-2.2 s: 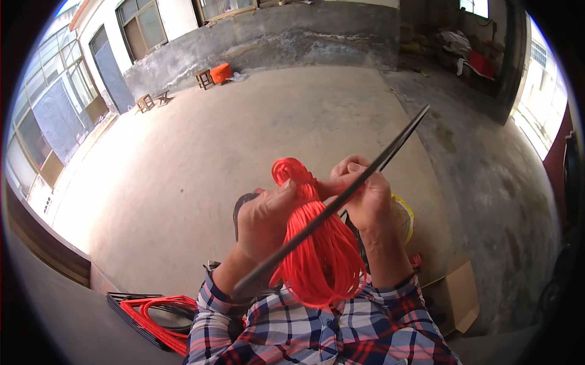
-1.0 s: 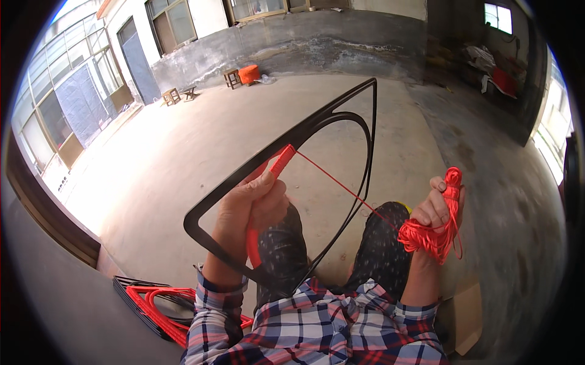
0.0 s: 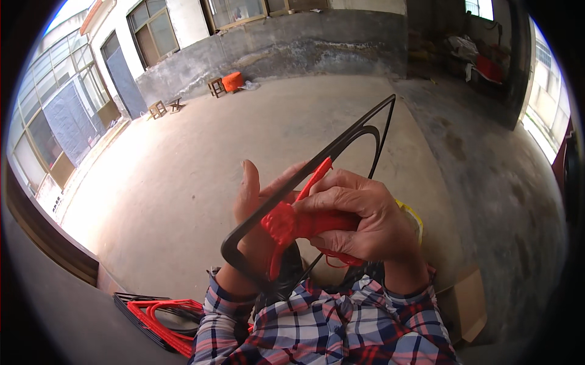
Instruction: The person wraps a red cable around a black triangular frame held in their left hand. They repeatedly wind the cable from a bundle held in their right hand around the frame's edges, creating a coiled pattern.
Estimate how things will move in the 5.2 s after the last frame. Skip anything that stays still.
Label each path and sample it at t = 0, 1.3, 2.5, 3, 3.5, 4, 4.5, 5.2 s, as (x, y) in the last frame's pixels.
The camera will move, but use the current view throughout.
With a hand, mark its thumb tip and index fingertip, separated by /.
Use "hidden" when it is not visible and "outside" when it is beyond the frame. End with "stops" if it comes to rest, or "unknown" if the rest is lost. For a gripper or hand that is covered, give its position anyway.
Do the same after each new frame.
black metal frame with inner ring: (311, 192) (348, 215) (338, 190) (336, 211) (331, 219) (326, 218) (320, 218) (304, 215)
bundle of red cord: (311, 224) (329, 176) (344, 169) (338, 162) (326, 174) (325, 171) (390, 164) (303, 261)
left hand: (242, 161)/(309, 165) (263, 181)/(353, 189) (318, 239)/(313, 189) (299, 278)/(300, 243) (293, 285)/(294, 250) (294, 287)/(296, 249) (291, 285)/(292, 249) (258, 223)/(278, 208)
right hand: (315, 243)/(311, 196) (370, 157)/(351, 153) (362, 148)/(356, 142) (384, 153)/(368, 142) (379, 159)/(357, 147) (375, 172)/(358, 165) (427, 171)/(416, 154) (296, 248)/(300, 243)

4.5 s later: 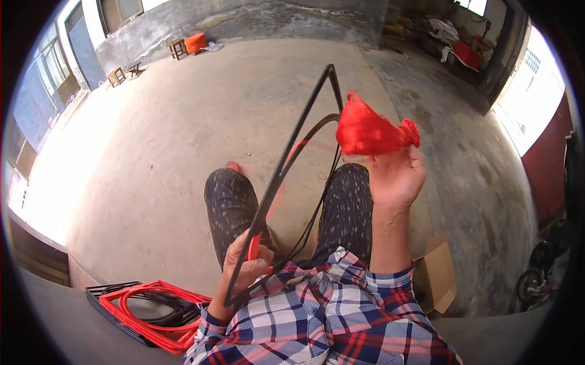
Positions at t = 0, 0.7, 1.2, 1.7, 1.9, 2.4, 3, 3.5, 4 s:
black metal frame with inner ring: (292, 187) (276, 185) (261, 183) (280, 182) (278, 182) (282, 183) (271, 184) (284, 183) (292, 184)
bundle of red cord: (373, 130) (276, 238) (301, 203) (245, 143) (257, 141) (271, 140) (300, 235) (274, 173) (274, 141)
left hand: (264, 266)/(262, 223) (223, 198)/(245, 177) (229, 173)/(236, 173) (248, 188)/(255, 176) (246, 192)/(252, 178) (254, 198)/(257, 184) (235, 181)/(239, 178) (251, 189)/(254, 184) (260, 197)/(265, 181)
right hand: (413, 142)/(403, 124) (267, 224)/(270, 217) (296, 191)/(294, 181) (285, 149)/(274, 120) (295, 149)/(279, 123) (294, 145)/(297, 114) (310, 208)/(284, 204) (276, 157)/(269, 146) (283, 155)/(296, 124)

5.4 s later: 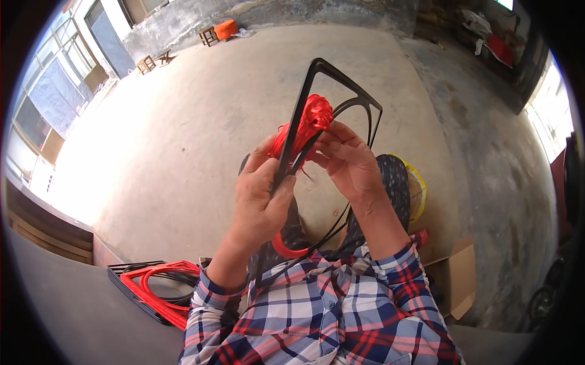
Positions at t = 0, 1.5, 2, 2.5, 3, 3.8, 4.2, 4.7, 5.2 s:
black metal frame with inner ring: (318, 173) (321, 173) (325, 177) (293, 173) (293, 174) (322, 178) (308, 173) (285, 176) (320, 176)
bundle of red cord: (303, 128) (301, 146) (311, 129) (413, 221) (362, 203) (299, 134) (372, 130) (370, 218) (304, 133)
left hand: (288, 178)/(294, 166) (291, 186)/(298, 175) (296, 187)/(304, 169) (256, 169)/(262, 169) (258, 163)/(264, 169) (302, 184)/(306, 169) (278, 175)/(280, 170) (251, 162)/(257, 168) (295, 178)/(301, 172)
right hand: (333, 139)/(322, 118) (325, 143)/(315, 125) (326, 134)/(331, 106) (450, 193)/(416, 187) (358, 187)/(357, 175) (311, 151)/(326, 114) (427, 129)/(404, 99) (372, 200)/(361, 187) (322, 134)/(312, 122)

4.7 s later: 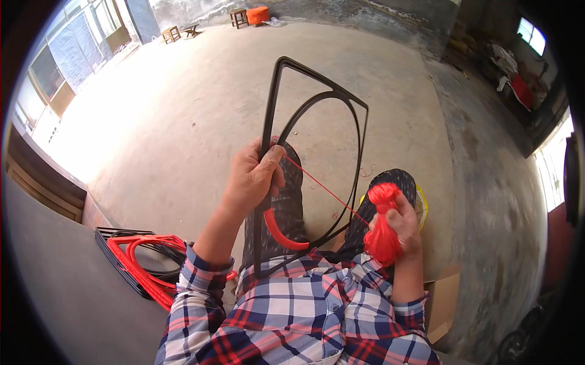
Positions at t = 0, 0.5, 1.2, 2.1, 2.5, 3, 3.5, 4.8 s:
black metal frame with inner ring: (309, 167) (348, 174) (343, 170) (344, 173) (349, 176) (329, 168) (330, 169) (347, 173)
bundle of red cord: (383, 225) (340, 128) (403, 123) (336, 151) (334, 124) (433, 188) (352, 196) (394, 125)
left hand: (277, 146)/(281, 153) (325, 170)/(329, 166) (312, 166)/(314, 161) (321, 166)/(323, 160) (328, 172)/(334, 158) (300, 154)/(302, 157) (305, 149)/(305, 157) (324, 163)/(327, 158)
right hand: (390, 208)/(379, 193) (357, 133)/(348, 119) (453, 142)/(438, 118) (338, 141)/(333, 133) (359, 143)/(373, 119) (471, 171)/(444, 155) (353, 176)/(351, 171) (438, 148)/(431, 120)

